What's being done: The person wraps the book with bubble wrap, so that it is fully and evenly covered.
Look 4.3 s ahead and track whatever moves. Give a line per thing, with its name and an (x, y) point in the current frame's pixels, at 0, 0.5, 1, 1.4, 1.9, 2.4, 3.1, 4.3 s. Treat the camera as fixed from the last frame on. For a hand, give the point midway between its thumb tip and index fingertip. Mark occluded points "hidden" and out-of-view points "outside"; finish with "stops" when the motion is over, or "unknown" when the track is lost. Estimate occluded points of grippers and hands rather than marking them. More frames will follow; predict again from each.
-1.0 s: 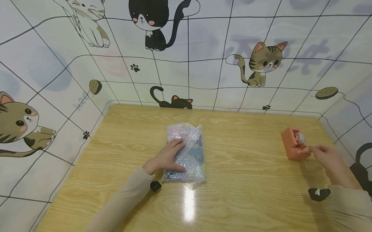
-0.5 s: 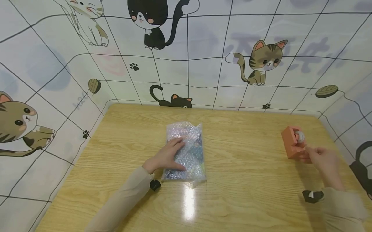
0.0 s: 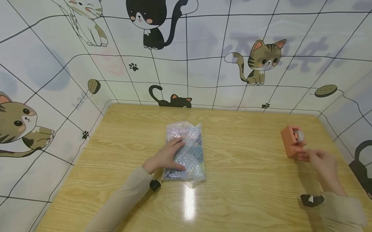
strip of clear tape: hidden hidden hidden hidden hidden hidden (269, 144) (214, 137)
right hand: (306, 153) (308, 159) (305, 155) (302, 157) (299, 157) unknown

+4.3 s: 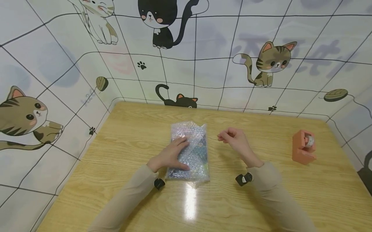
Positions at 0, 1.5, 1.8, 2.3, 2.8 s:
strip of clear tape: (220, 137) (192, 146) (192, 147) (192, 147) (195, 149)
right hand: (222, 134) (196, 148) (194, 149) (194, 152) (200, 157)

